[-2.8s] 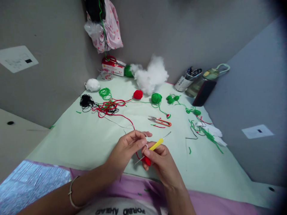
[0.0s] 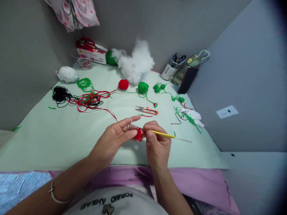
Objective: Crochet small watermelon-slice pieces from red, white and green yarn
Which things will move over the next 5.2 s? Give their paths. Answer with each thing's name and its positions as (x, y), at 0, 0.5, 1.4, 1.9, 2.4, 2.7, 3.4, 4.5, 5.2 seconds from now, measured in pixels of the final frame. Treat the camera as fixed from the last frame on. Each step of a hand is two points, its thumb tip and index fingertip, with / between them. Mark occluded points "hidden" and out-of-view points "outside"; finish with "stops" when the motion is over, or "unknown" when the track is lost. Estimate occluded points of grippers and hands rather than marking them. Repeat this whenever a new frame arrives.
yellow-handled crochet hook: (162, 134) (167, 131) (163, 128) (166, 127) (174, 141) (171, 140) (158, 164) (173, 136) (172, 136)
small red crochet piece: (139, 135) (135, 133) (137, 132) (135, 131) (137, 131) (135, 130) (132, 129) (135, 131) (135, 131)
left hand: (140, 129)/(141, 117) (139, 128)/(139, 115) (138, 130)/(139, 120) (136, 127)/(139, 120) (136, 128)/(138, 121) (135, 128)/(138, 121) (136, 130)/(133, 116) (137, 130)/(138, 119) (138, 130)/(138, 120)
right hand: (147, 130)/(146, 128) (152, 128)/(146, 131) (150, 124)/(144, 126) (156, 124)/(148, 129) (155, 132)/(146, 133) (152, 133)/(144, 134) (140, 140)/(134, 138) (156, 130)/(148, 131) (153, 131)/(146, 133)

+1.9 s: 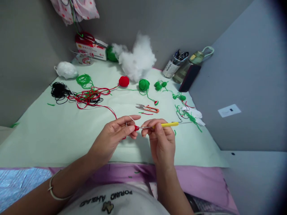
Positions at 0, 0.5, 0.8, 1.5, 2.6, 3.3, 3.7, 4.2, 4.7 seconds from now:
yellow-handled crochet hook: (168, 125) (176, 139) (173, 138) (159, 163) (175, 135) (174, 135) (162, 162) (169, 147) (163, 138)
small red crochet piece: (136, 128) (137, 129) (136, 128) (132, 127) (136, 129) (136, 129) (134, 126) (135, 127) (140, 133)
left hand: (137, 124)/(140, 118) (137, 126)/(139, 119) (136, 125)/(139, 118) (136, 128)/(134, 113) (137, 128)/(139, 116) (138, 128)/(139, 117) (137, 127)/(134, 115) (138, 127)/(135, 111) (143, 132)/(139, 116)
right hand: (157, 122)/(149, 127) (156, 131)/(147, 131) (153, 131)/(145, 132) (141, 138)/(135, 136) (157, 128)/(150, 129) (155, 129)/(147, 131) (141, 141)/(136, 134) (149, 135)/(143, 134) (145, 131)/(139, 131)

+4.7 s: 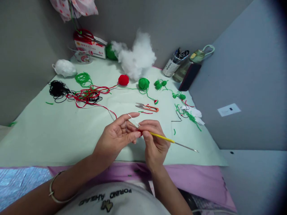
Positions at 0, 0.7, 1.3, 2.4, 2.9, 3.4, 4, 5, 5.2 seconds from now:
yellow-handled crochet hook: (162, 137) (164, 129) (162, 128) (161, 131) (158, 132) (166, 135) (163, 149) (175, 137) (169, 128)
small red crochet piece: (139, 133) (144, 132) (148, 137) (140, 133) (136, 128) (142, 125) (138, 126) (134, 132) (134, 131)
white yarn strand: (131, 118) (136, 117) (138, 117) (135, 115) (126, 111) (129, 113) stops
left hand: (143, 131)/(139, 115) (133, 119)/(144, 115) (135, 128)/(142, 115) (134, 120)/(144, 112) (128, 110)/(133, 109) (141, 125)/(139, 106) (142, 125)/(137, 107) (139, 130)/(137, 112) (139, 130)/(139, 112)
right hand: (144, 130)/(138, 130) (150, 127)/(145, 128) (151, 130)/(149, 130) (142, 129)/(140, 129) (139, 126)/(137, 124) (147, 124)/(146, 123) (144, 131)/(140, 125) (155, 131)/(150, 131) (158, 126)/(148, 128)

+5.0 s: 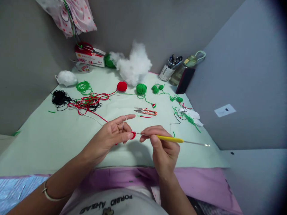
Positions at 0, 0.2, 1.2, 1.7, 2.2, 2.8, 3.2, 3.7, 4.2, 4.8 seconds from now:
yellow-handled crochet hook: (170, 139) (164, 130) (162, 133) (164, 128) (161, 153) (166, 137) (167, 143) (165, 148) (160, 150) (150, 152)
white yarn strand: (126, 119) (126, 119) (130, 123) (129, 123) (126, 121) (127, 120) (126, 122) (124, 121) (129, 124) (131, 124)
left hand: (137, 134)/(135, 116) (137, 134)/(136, 117) (138, 134)/(140, 121) (136, 135)/(137, 122) (136, 133)/(135, 117) (132, 131)/(136, 119) (134, 132)/(134, 117) (132, 131)/(132, 117) (135, 131)/(138, 121) (137, 131)/(139, 120)
right hand: (152, 134)/(146, 134) (154, 130)/(145, 132) (146, 130)/(140, 129) (153, 127)/(145, 131) (140, 140)/(134, 136) (149, 134)/(141, 135) (151, 135)/(142, 133) (147, 138)/(140, 134) (143, 138)/(136, 134) (138, 136)/(132, 130)

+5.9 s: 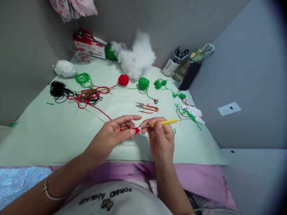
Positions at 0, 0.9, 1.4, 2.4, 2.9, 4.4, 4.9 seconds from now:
yellow-handled crochet hook: (166, 122) (173, 140) (169, 142) (167, 144) (167, 146) (158, 151) (151, 156)
left hand: (138, 129)/(141, 119) (139, 129)/(139, 116) (136, 125)/(139, 118) (133, 130)/(140, 120) (132, 122)/(139, 115) (135, 126)/(138, 124) (138, 128)/(135, 115)
right hand: (157, 122)/(149, 125) (154, 133)/(143, 133) (149, 132)/(142, 131) (147, 136)/(139, 135) (146, 137)/(139, 135) (142, 135)/(135, 132) (138, 137)/(133, 130)

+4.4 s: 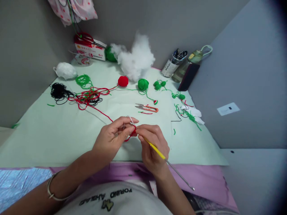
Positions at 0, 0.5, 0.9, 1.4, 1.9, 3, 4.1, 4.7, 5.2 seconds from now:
yellow-handled crochet hook: (157, 151) (150, 156) (167, 142) (162, 133) (165, 129) (159, 131) (157, 130) (157, 134) (159, 133)
small red crochet piece: (133, 131) (134, 128) (135, 131) (138, 132) (132, 132) (137, 132) (136, 131) (134, 128) (128, 128)
white yarn strand: (131, 120) (128, 117) (127, 116) (131, 119) (129, 119) (129, 120) (126, 118) (127, 119) (124, 117)
left hand: (134, 126)/(137, 125) (137, 128)/(135, 116) (136, 129)/(136, 113) (139, 130)/(139, 117) (134, 126)/(137, 115) (138, 130)/(137, 115) (137, 128)/(136, 117) (138, 127)/(135, 118) (133, 127)/(132, 115)
right hand: (141, 136)/(134, 133) (137, 137)/(132, 130) (149, 134)/(143, 130) (145, 129)/(138, 128) (153, 126)/(147, 126) (143, 127)/(138, 127) (135, 126)/(138, 127) (136, 125)/(139, 126) (142, 127)/(139, 124)

